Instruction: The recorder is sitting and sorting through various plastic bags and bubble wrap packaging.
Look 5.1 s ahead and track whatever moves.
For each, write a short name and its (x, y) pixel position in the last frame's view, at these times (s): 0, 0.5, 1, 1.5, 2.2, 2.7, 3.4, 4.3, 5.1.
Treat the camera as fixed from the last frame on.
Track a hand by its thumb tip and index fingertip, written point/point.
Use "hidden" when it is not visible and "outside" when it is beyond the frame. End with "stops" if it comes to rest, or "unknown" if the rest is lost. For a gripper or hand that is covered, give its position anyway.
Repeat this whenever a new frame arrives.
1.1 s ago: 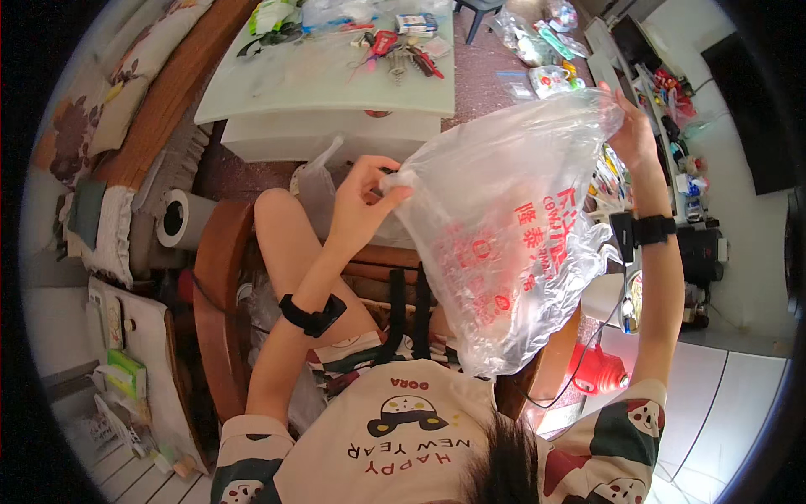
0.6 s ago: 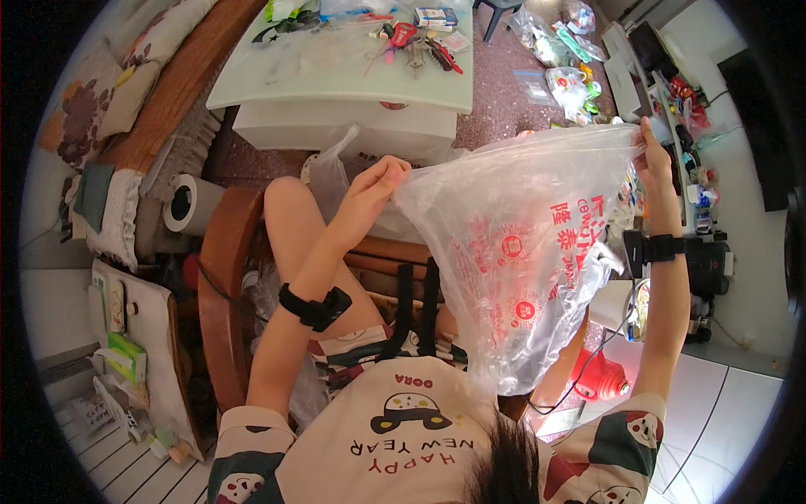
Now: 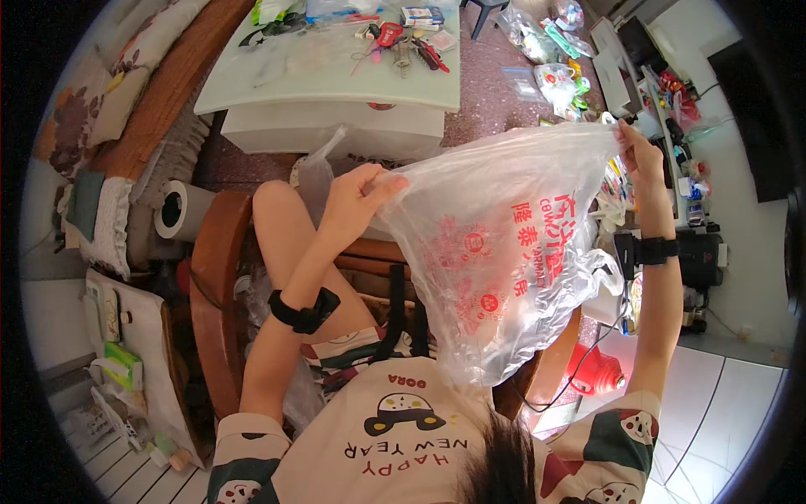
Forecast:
translucent plastic bag with red print: (504, 244) (498, 242) (500, 254) (500, 264) (430, 275) (413, 280) (414, 289) stops
white paper tissue: hidden hidden hidden hidden hidden (111, 363) (183, 197) (445, 184) (318, 419)
left hand: (407, 183)/(395, 192) (394, 186)/(370, 197) (396, 180)/(381, 185) (414, 193)/(401, 159) (308, 312)/(299, 296) (109, 357)/(113, 384) (139, 200)/(158, 177) (403, 193)/(397, 131) (357, 211)/(369, 193)
right hand: (623, 123)/(621, 124) (628, 151)/(622, 139) (625, 170)/(630, 177) (503, 181)/(507, 179) (389, 210)/(382, 189) (356, 221)/(354, 207) (363, 173)/(361, 124) (490, 173)/(475, 168) (442, 391)/(394, 389)

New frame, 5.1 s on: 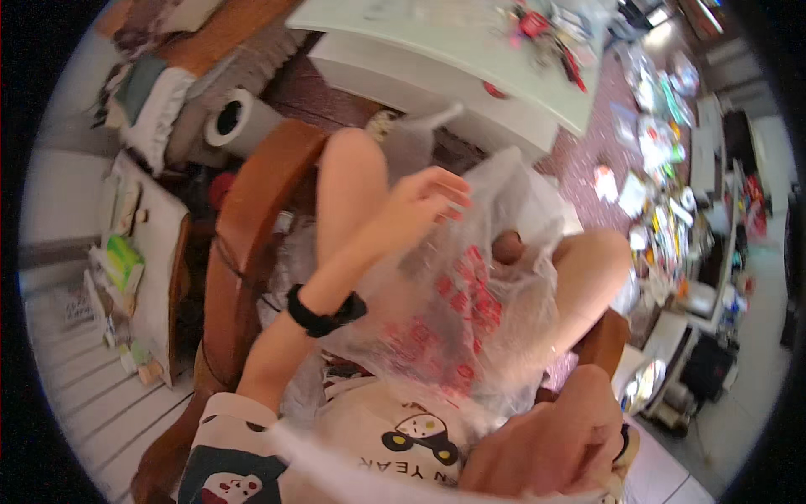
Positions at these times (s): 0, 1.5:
white paper tissue: (365, 479) (508, 492)
left hand: (444, 206)/(463, 191) (497, 236)/(507, 242)
right hand: (522, 490)/(466, 470) (544, 457)/(503, 440)

